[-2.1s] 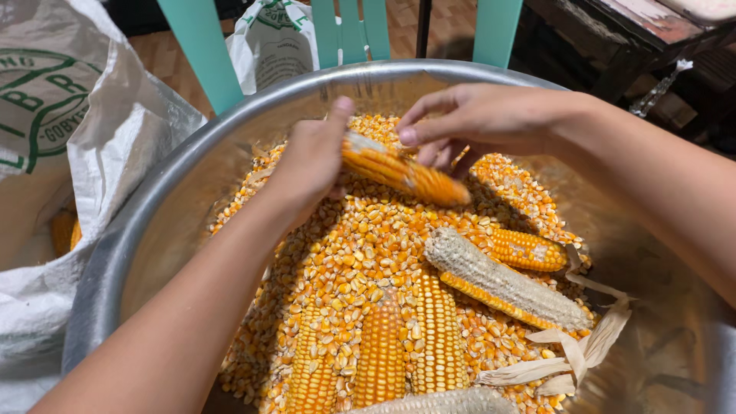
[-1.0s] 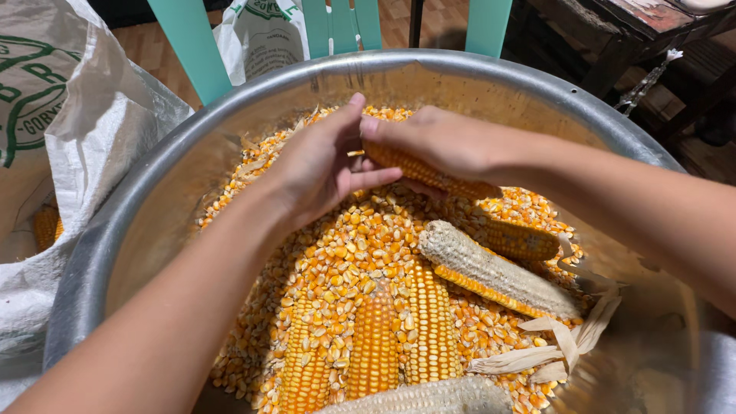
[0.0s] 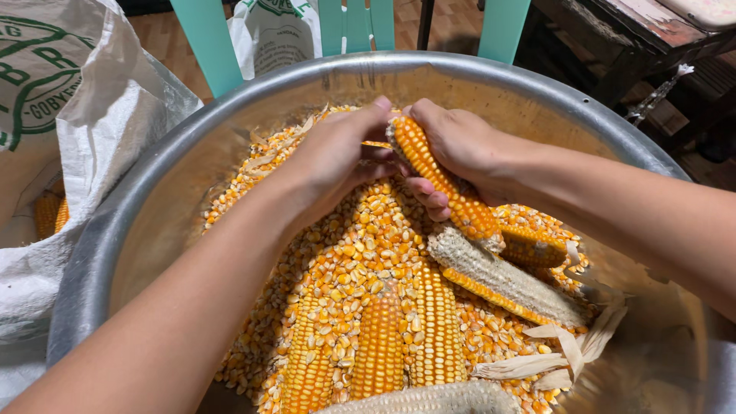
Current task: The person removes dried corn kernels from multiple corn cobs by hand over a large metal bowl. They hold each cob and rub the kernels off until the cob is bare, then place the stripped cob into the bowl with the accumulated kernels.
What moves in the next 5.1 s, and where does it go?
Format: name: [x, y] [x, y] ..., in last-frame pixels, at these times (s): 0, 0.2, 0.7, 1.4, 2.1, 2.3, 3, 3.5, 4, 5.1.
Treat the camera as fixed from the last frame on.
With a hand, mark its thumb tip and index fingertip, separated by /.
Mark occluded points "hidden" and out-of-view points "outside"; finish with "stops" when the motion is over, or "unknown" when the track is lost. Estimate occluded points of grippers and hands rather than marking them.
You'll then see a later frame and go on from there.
small orange corn cob: [443, 181] [441, 180] [458, 182] [477, 171] [472, 177] [470, 180] [467, 180] [464, 190] [463, 184] [468, 167]
left hand: [382, 101]/[402, 126] [391, 118]/[414, 135] [402, 141]/[438, 133] [411, 133]/[412, 138] [412, 134]/[407, 157] [400, 157]/[405, 155] [397, 163]/[403, 148] [401, 177]/[404, 164] [404, 172]/[405, 159] [408, 142]/[408, 154]
right hand: [404, 115]/[404, 169] [403, 108]/[398, 169] [413, 129]/[417, 176] [420, 129]/[423, 189] [414, 130]/[421, 179] [412, 141]/[423, 181] [404, 139]/[422, 178] [411, 148]/[414, 180] [410, 144]/[413, 174] [420, 119]/[398, 152]

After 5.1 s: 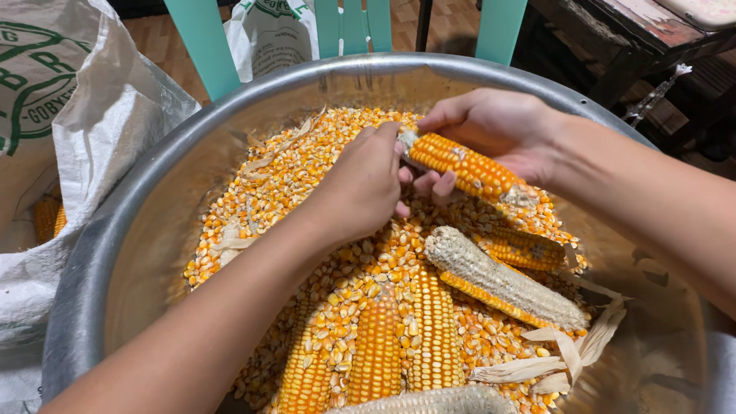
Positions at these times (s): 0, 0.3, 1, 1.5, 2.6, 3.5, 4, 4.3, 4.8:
small orange corn cob: [466, 168] [462, 163] [461, 167] [462, 154] [411, 148] [415, 138] [416, 148] [416, 144] [413, 154]
left hand: [405, 144]/[406, 156] [413, 127]/[425, 126] [391, 117]/[411, 122] [393, 113]/[406, 128] [386, 113]/[432, 152] [405, 95]/[448, 130] [414, 112]/[439, 150] [407, 118]/[432, 153] [408, 113]/[429, 165]
right hand: [417, 121]/[395, 154] [410, 122]/[406, 141] [396, 122]/[405, 162] [417, 112]/[400, 136] [418, 98]/[431, 120] [447, 95]/[432, 95] [437, 105]/[427, 114] [428, 112]/[421, 118] [421, 116]/[414, 122]

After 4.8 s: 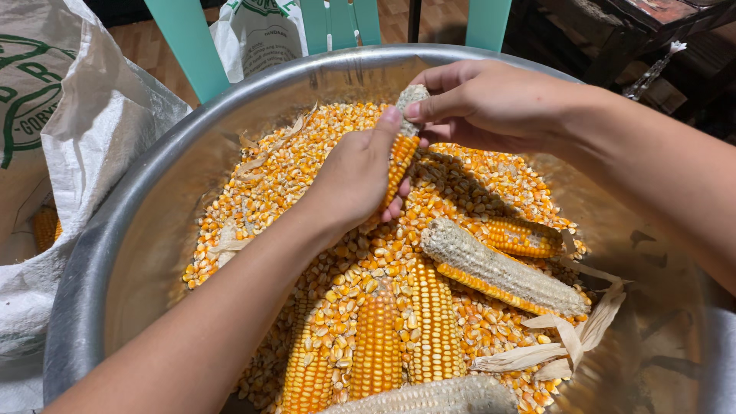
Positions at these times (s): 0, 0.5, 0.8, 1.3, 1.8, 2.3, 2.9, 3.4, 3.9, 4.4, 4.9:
small orange corn cob: [403, 147] [409, 137] [406, 139] [402, 140] [412, 131] [396, 151] [407, 127] [400, 135] [395, 131] [397, 132] [404, 125]
left hand: [395, 106]/[420, 158] [402, 113]/[409, 151] [393, 109]/[421, 149] [394, 109]/[417, 155] [426, 114]/[415, 119] [372, 118]/[407, 138] [416, 138]/[415, 142] [416, 157]/[376, 143] [414, 155]/[397, 159] [417, 157]/[390, 145] [414, 153]/[398, 136]
right hand: [410, 109]/[403, 115] [410, 103]/[415, 112] [411, 102]/[412, 112] [406, 101]/[405, 115] [400, 98]/[415, 121] [406, 85]/[417, 105] [431, 90]/[420, 102] [412, 111]/[408, 117] [413, 108]/[410, 113] [414, 108]/[412, 111] [421, 102]/[417, 100]

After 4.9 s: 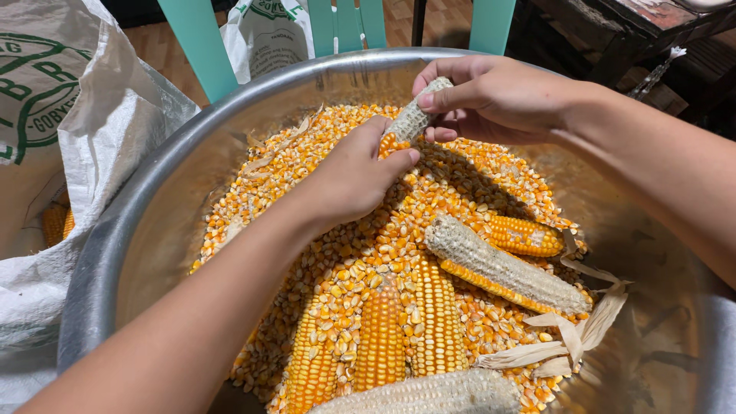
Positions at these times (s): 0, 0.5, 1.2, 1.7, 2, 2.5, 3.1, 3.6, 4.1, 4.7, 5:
left hand: [417, 152]/[402, 136] [417, 151]/[411, 155] [420, 159]/[421, 152] [414, 127]/[410, 167] [396, 131]/[401, 172] [366, 107]/[401, 152] [366, 106]/[368, 151] [362, 115]/[362, 138] [390, 117]/[385, 144] [398, 113]/[387, 136] [414, 127]/[397, 143]
right hand: [424, 102]/[420, 100] [423, 109]/[417, 104] [429, 117]/[418, 102] [434, 95]/[428, 89] [435, 93]/[430, 98] [431, 92]/[428, 97] [427, 92]/[429, 103] [435, 88]/[434, 91] [423, 98]/[423, 109] [424, 90]/[420, 95] [422, 92]/[419, 103]

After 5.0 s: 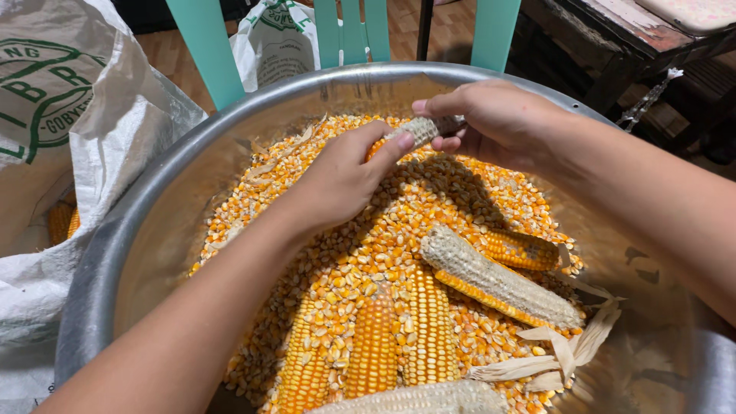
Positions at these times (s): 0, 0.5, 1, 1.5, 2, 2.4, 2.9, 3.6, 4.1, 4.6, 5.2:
left hand: [410, 139]/[394, 154] [416, 169]/[409, 157] [413, 184]/[398, 171] [414, 189]/[401, 197] [416, 168]/[408, 183] [420, 170]/[413, 189] [419, 179]/[410, 189] [405, 179]/[398, 195] [399, 181]/[382, 198] [392, 168]/[387, 184] [401, 169]/[388, 193]
right hand: [420, 105]/[417, 115] [413, 112]/[434, 115] [411, 112]/[429, 116] [411, 119]/[428, 117] [413, 117]/[427, 111] [412, 115]/[423, 112] [417, 118]/[422, 109] [429, 102]/[438, 101] [423, 99]/[440, 100] [424, 100]/[441, 112] [425, 102]/[447, 105]

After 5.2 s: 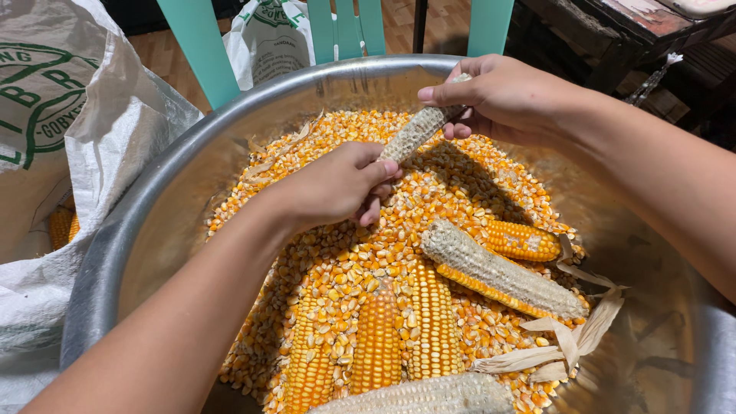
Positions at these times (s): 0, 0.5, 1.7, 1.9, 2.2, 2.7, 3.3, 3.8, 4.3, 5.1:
small orange corn cob: [421, 124] [418, 125] [417, 104] [418, 100] [399, 77] outside hidden hidden hidden hidden
half-shelled yellow corn cob: [500, 273] [500, 273] [500, 273] [500, 273] [500, 273] [500, 273] [500, 273] [489, 255] [431, 180] [397, 217]
left hand: [402, 162]/[389, 186] [391, 129]/[383, 172] [353, 109]/[372, 136] [355, 138]/[366, 125] [323, 135]/[328, 129] [288, 114]/[291, 103] [407, 200]/[407, 196] [461, 257]/[459, 218] [387, 115]/[419, 134] [345, 118]/[355, 128]
right hand: [426, 94]/[448, 97] [429, 90]/[441, 106] [443, 62]/[457, 75] [444, 63]/[457, 73] [405, 57]/[422, 37] [282, 7]/outside [432, 166]/[440, 169] [489, 288]/[483, 251] [416, 133]/[384, 182] [361, 145]/[369, 217]

